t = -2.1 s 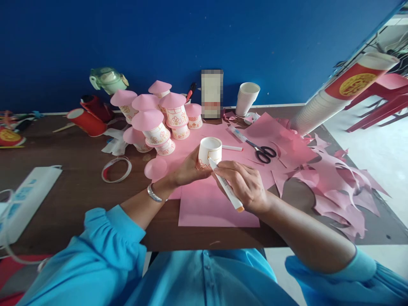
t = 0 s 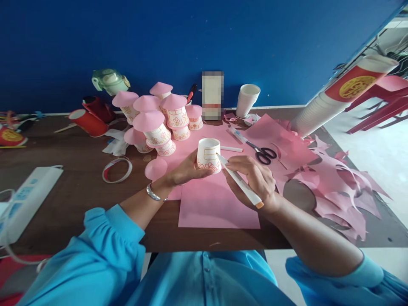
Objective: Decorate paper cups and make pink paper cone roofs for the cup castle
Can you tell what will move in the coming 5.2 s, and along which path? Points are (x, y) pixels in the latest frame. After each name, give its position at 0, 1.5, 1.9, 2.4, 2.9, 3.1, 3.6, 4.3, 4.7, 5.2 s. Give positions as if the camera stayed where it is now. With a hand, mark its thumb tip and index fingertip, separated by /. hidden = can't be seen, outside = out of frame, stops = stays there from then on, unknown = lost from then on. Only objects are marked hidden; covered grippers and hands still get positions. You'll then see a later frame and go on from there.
white paper cup with red and orange drawings: (209, 156) (209, 155) (206, 152) (213, 153) (214, 150) (211, 146) (207, 144) (210, 146) (210, 148) (207, 148)
white marker with orange end: (242, 184) (235, 186) (247, 160) (239, 152) (241, 152) (239, 150) (238, 151) (234, 154) (234, 154) (234, 157)
left hand: (218, 172)/(216, 160) (217, 174)/(216, 160) (215, 169)/(216, 159) (217, 178)/(218, 148) (216, 170)/(214, 146) (216, 167)/(208, 140) (216, 165)/(201, 139) (218, 168)/(202, 141) (219, 170)/(209, 141) (220, 169)/(207, 143)
right hand: (229, 171)/(225, 169) (224, 174)/(220, 175) (224, 166)/(228, 146) (216, 171)/(226, 141) (216, 169)/(228, 141) (217, 165)/(228, 136) (217, 164)/(225, 139) (217, 166)/(221, 143) (218, 165)/(221, 144) (219, 164)/(217, 149)

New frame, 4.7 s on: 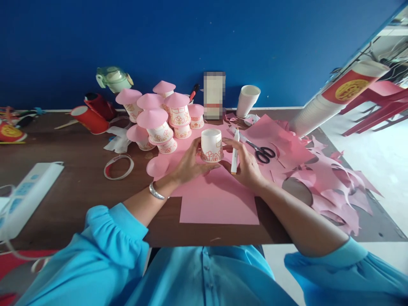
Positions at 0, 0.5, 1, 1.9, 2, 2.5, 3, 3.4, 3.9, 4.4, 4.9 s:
white marker with orange end: (235, 152) (235, 155) (236, 155) (235, 159) (236, 158) (237, 157) (234, 160) (234, 159) (249, 168) (241, 172) (240, 176)
left hand: (220, 168)/(210, 140) (221, 167)/(209, 141) (216, 169)/(215, 144) (215, 167)/(218, 145) (215, 171)/(218, 146) (210, 162)/(217, 143) (214, 165)/(217, 146) stops
right hand: (219, 162)/(222, 142) (220, 162)/(219, 147) (223, 159)/(220, 152) (223, 160)/(221, 159) (223, 159)/(221, 159) (224, 158)/(222, 155) (222, 160)/(219, 160) (223, 160)/(218, 159) (235, 164)/(227, 146) (228, 166)/(226, 164) (226, 167)/(224, 168)

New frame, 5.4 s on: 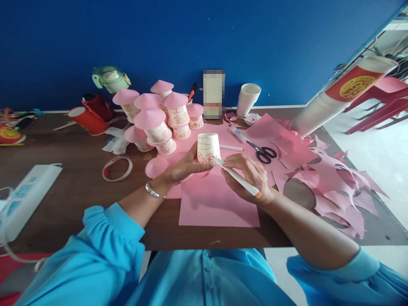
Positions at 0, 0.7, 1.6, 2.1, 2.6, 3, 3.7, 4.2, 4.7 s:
white marker with orange end: (240, 178) (239, 176) (236, 183) (233, 183) (231, 181) (234, 178) (243, 164) (240, 174) (241, 175)
left hand: (214, 166)/(214, 147) (215, 166)/(215, 147) (219, 167)/(211, 148) (223, 169)/(210, 149) (224, 169)/(211, 150) (223, 169)/(210, 148) (210, 157)/(212, 139) (213, 160)/(215, 146) (215, 163)/(217, 146)
right hand: (225, 169)/(223, 169) (226, 167)/(224, 167) (222, 173)/(219, 173) (220, 174)/(217, 173) (220, 172)/(216, 171) (224, 170)/(219, 169) (230, 158)/(230, 150) (226, 166)/(219, 161) (226, 166)/(225, 166)

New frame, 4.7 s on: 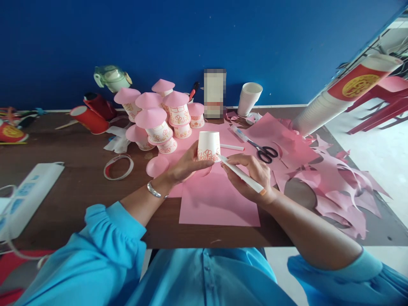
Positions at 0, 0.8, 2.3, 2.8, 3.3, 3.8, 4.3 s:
white marker with orange end: (242, 174) (240, 176) (233, 164) (242, 177) (236, 178) (238, 174) (244, 174)
right hand: (227, 165)/(226, 165) (224, 168)/(222, 168) (226, 162)/(221, 150) (227, 168)/(223, 166) (223, 171)/(220, 169) (225, 168)/(223, 166) (230, 164)/(229, 162)

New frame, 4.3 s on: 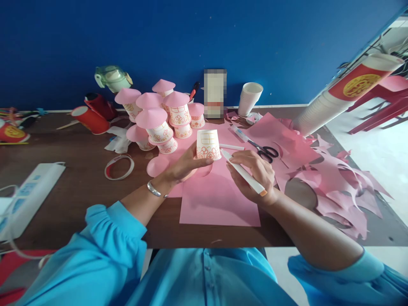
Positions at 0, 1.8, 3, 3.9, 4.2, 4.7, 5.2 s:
white marker with orange end: (245, 174) (239, 174) (242, 174) (236, 178) (238, 175) (243, 172) (235, 170)
right hand: (230, 164)/(230, 162) (227, 167)/(222, 165) (227, 168)/(225, 164) (224, 169)/(221, 168) (226, 167)/(224, 166) (230, 167)/(227, 161) (226, 167)/(219, 157)

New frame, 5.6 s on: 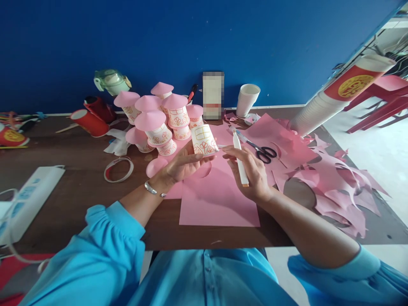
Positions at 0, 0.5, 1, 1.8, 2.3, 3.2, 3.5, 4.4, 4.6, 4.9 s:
white paper cup with red and orange drawings: (204, 141) (208, 147) (208, 148) (207, 146) (207, 145) (204, 143) (205, 145) (197, 139) (194, 130) (184, 124)
white marker with orange end: (240, 159) (235, 161) (234, 162) (239, 154) (238, 152) (237, 149) (236, 148) (235, 152) (233, 152) (216, 171)
left hand: (204, 155)/(210, 140) (208, 163)/(220, 147) (208, 166)/(218, 149) (210, 162)/(217, 144) (210, 163)/(213, 142) (214, 162)/(208, 142) (213, 164)/(209, 141) (183, 144)/(204, 140) (191, 143)/(196, 134) (186, 135)/(185, 128)
right hand: (230, 162)/(223, 151) (227, 160)/(220, 160) (226, 162)/(222, 163) (229, 157)/(225, 152) (228, 156)/(225, 147) (227, 155)/(225, 145) (227, 155)/(224, 145) (225, 158)/(222, 149) (225, 159)/(220, 151) (215, 168)/(208, 168)

